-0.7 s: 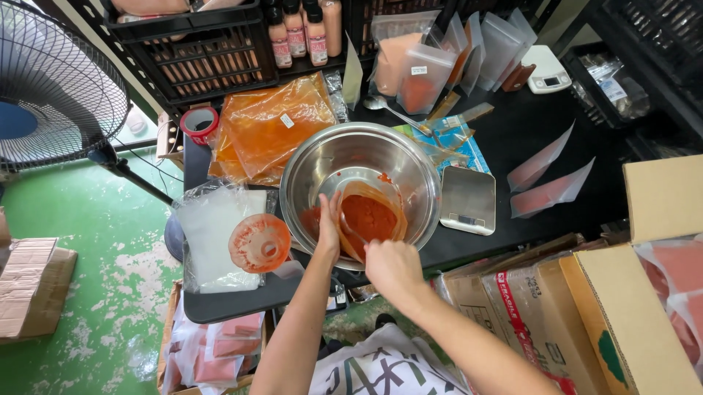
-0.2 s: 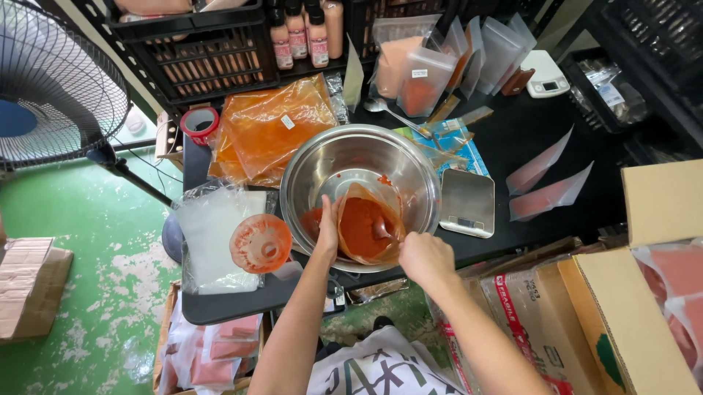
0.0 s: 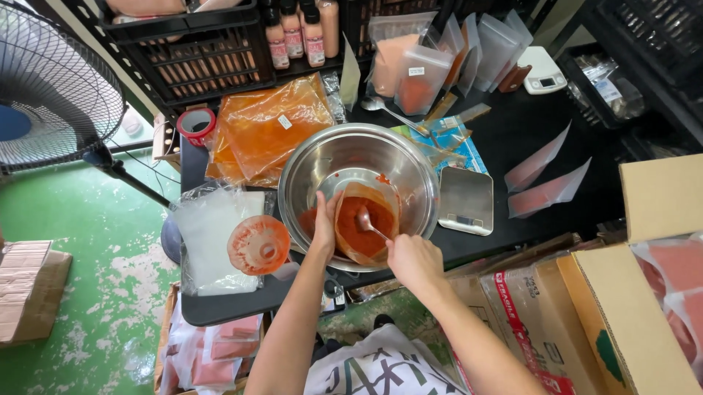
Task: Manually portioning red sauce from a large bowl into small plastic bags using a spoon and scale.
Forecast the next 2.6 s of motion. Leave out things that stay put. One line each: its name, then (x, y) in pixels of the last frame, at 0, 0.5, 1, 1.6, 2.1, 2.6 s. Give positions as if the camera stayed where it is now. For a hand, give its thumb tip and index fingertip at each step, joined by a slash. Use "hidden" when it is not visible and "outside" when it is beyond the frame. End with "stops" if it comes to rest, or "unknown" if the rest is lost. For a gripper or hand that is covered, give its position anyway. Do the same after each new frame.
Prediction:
metal spoon: (375, 229) (361, 231) (366, 227) (357, 232) (373, 233) (356, 236)
right hand: (385, 245)/(398, 259) (368, 245)/(382, 258) (378, 240)/(390, 254) (364, 253)/(374, 261) (385, 253)/(399, 264) (378, 256)/(377, 265)

